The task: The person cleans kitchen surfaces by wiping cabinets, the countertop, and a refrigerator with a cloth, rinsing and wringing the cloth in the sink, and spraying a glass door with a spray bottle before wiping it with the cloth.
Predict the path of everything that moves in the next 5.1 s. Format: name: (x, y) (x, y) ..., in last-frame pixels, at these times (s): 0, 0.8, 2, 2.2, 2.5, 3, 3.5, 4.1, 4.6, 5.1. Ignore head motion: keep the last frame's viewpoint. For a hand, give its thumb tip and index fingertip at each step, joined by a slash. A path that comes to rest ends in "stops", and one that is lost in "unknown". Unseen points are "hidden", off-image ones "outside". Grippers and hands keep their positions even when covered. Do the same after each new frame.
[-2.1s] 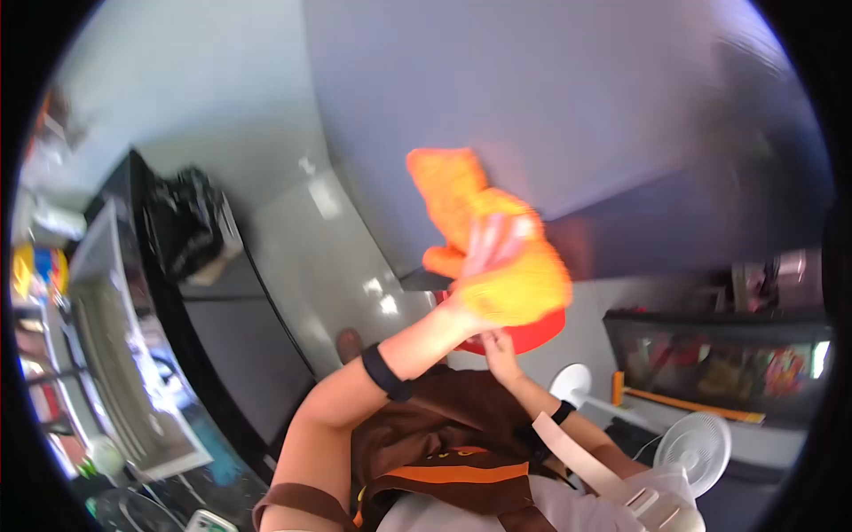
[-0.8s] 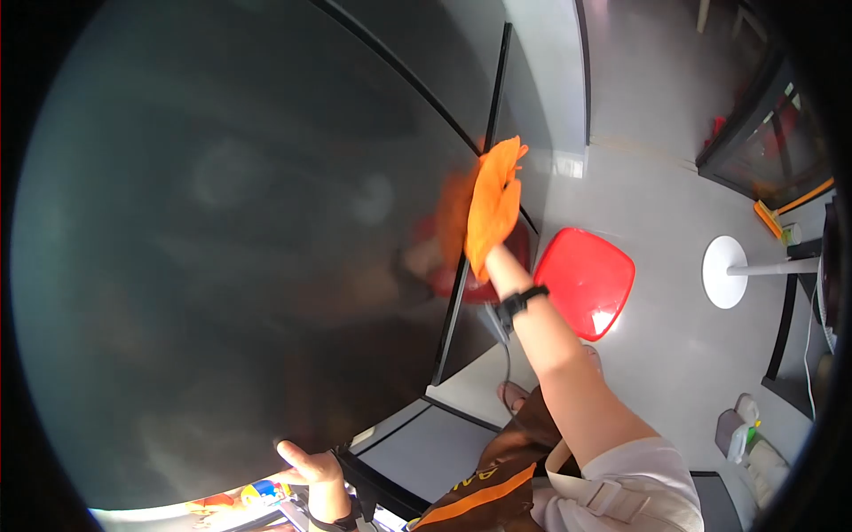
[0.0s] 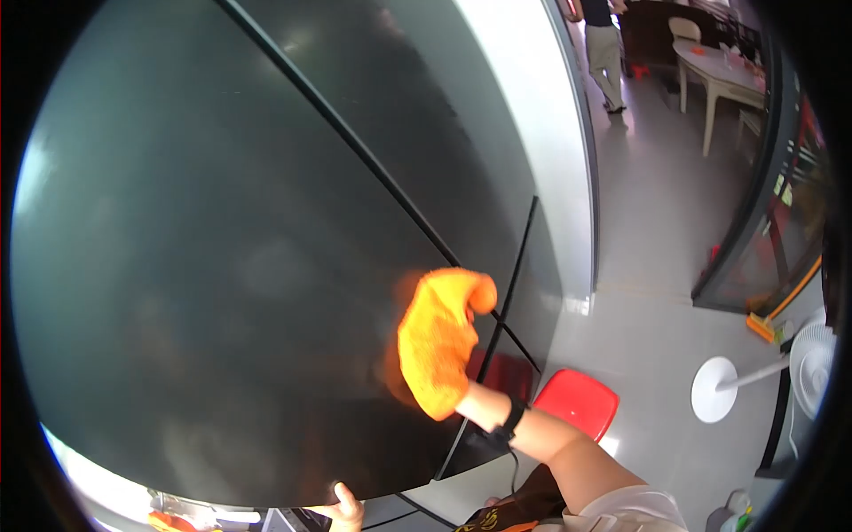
orange cleaning cloth: (439, 336) (491, 326) outside outside outside outside outside outside outside outside
left hand: (339, 483)/(296, 478) (341, 474)/(314, 461) unknown
right hand: (483, 282)/(475, 286) (463, 358)/(460, 351) outside outside outside outside outside outside outside outside

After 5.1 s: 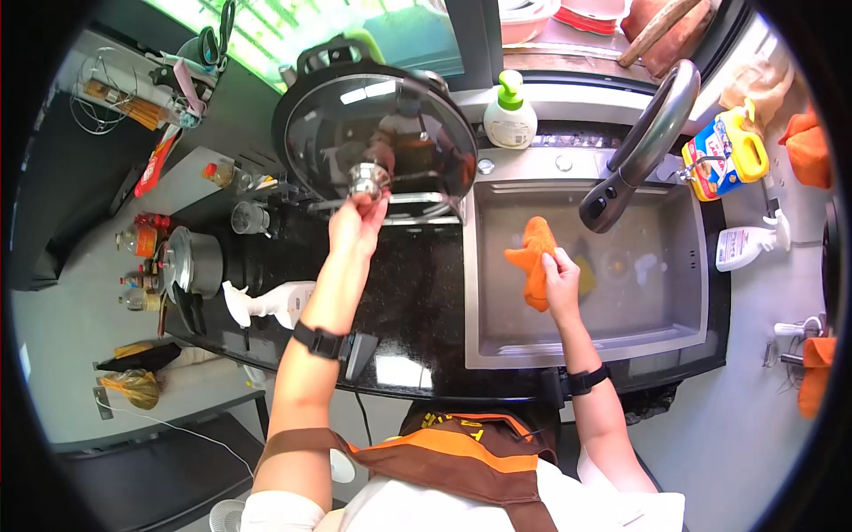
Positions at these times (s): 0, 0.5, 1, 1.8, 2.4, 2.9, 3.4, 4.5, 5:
orange cleaning cloth: (535, 261) (486, 184) (373, 160) (503, 164) (573, 134) (544, 162) (472, 204) (381, 327) (381, 327)
metal rack with glass pot lid and knives: (377, 146) (355, 268) (352, 286) (357, 290) (371, 215) (376, 144) (374, 158) (342, 153) (342, 153)
left hand: (361, 192)/(366, 195) (343, 311)/(356, 302) (339, 342)/(343, 334) (336, 330)/(366, 318) (340, 278)/(381, 256) (343, 203)/(381, 206) (345, 204)/(329, 194) (282, 355)/(259, 331) (306, 341)/(281, 312)
right hand: (546, 253)/(540, 251) (498, 199)/(489, 190) (365, 186)/(361, 171) (520, 185)/(503, 173) (572, 150)/(564, 133) (568, 186)/(556, 173) (448, 227)/(456, 211) (211, 473)/(231, 470) (255, 424)/(244, 415)

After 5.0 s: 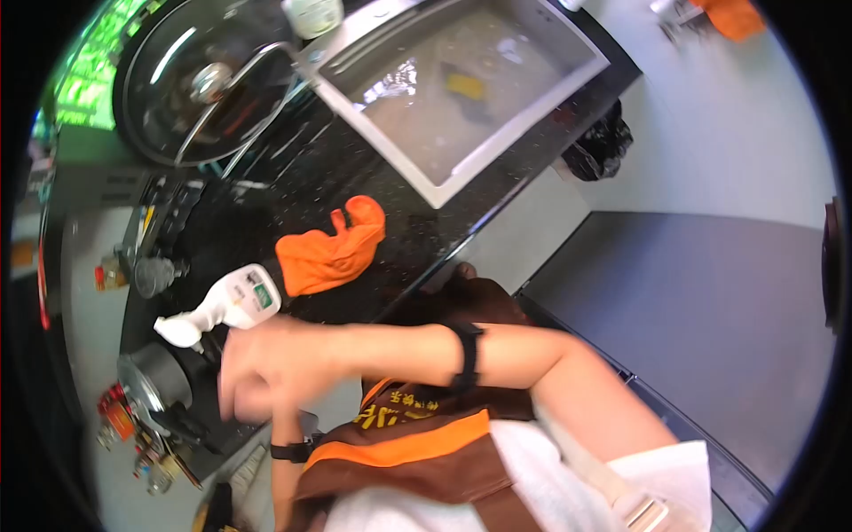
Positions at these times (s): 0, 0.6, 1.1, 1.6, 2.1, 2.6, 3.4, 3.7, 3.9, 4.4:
orange cleaning cloth: (330, 251) (471, 393) outside outside outside outside outside outside outside outside
white spray bottle with green label: (229, 303) (264, 269) hidden hidden hidden hidden hidden hidden hidden hidden
left hand: (276, 326)/(234, 320) (309, 289)/(285, 272) (465, 525)/(479, 514) outside outside outside outside outside outside outside
right hand: (257, 411)/(240, 414) (517, 437)/(512, 428) outside outside outside outside outside outside outside outside

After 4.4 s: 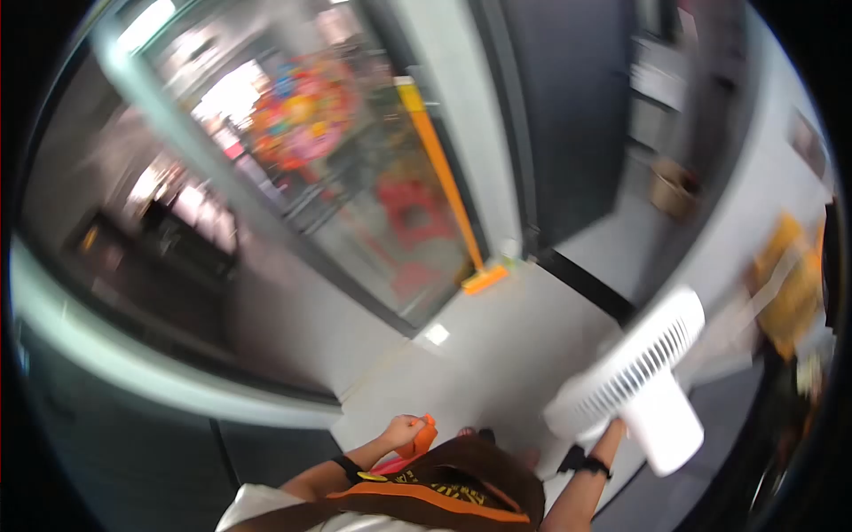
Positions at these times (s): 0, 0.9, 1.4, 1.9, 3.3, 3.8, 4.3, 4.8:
orange cleaning cloth: (419, 436) (467, 449) (425, 471) (360, 497) (287, 372) (300, 381) (303, 379) (318, 399)
white spray bottle with green label: hidden hidden hidden (371, 498) (257, 46) (323, 19) (196, 9) outside
white pedestal fan: (636, 376) (660, 336) stops
left hand: (423, 417)/(419, 422) (484, 454)/(472, 456) unknown

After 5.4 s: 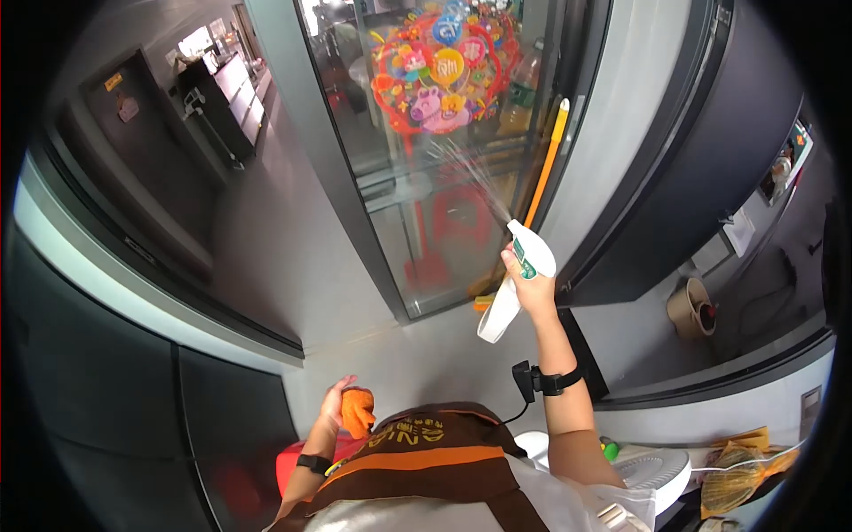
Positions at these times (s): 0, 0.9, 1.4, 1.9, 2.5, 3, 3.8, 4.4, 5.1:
orange cleaning cloth: (357, 411) (346, 429) (332, 445) (339, 452) (338, 460) (340, 442) (412, 431) outside (364, 388)
white spray bottle with green label: (514, 285) (486, 341) (531, 313) (482, 351) (470, 359) (508, 328) outside hidden hidden
left hand: (346, 374)/(356, 375) (331, 394)/(340, 395) (319, 410)/(325, 413) (321, 420)/(328, 420) (318, 427)/(326, 427) (326, 409)/(332, 410) (427, 424)/(427, 424) (478, 529)/(479, 525) (343, 266)/(362, 258)
right hand: (507, 248)/(516, 233) (475, 314)/(482, 303) (530, 279)/(538, 273) (465, 330)/(475, 325) (450, 338)/(459, 335) (503, 297)/(511, 299) unknown

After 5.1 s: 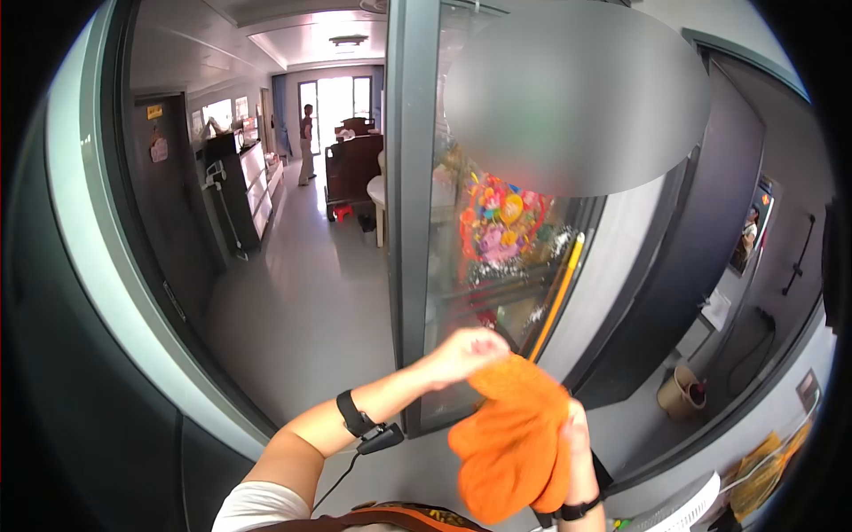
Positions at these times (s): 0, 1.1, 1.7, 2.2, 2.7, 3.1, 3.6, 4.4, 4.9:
orange cleaning cloth: (513, 436) (494, 107) (602, 164) (486, 224) (504, 244) (600, 107) (434, 93) (546, 2) outside
left hand: (499, 350)/(505, 346) (409, 237)/(384, 225) (416, 228)/(393, 211) (395, 243)/(372, 233) (388, 241)/(366, 235) (397, 238)/(376, 228) (404, 229)/(396, 213) (444, 234)/(423, 205) (440, 236)/(429, 207)
right hand: (565, 425)/(537, 402) (475, 130)/(474, 116) (585, 145)/(593, 138) (489, 223)/(477, 204) (501, 237)/(493, 217) (571, 92)/(575, 84) (424, 106)/(416, 94) outside outside

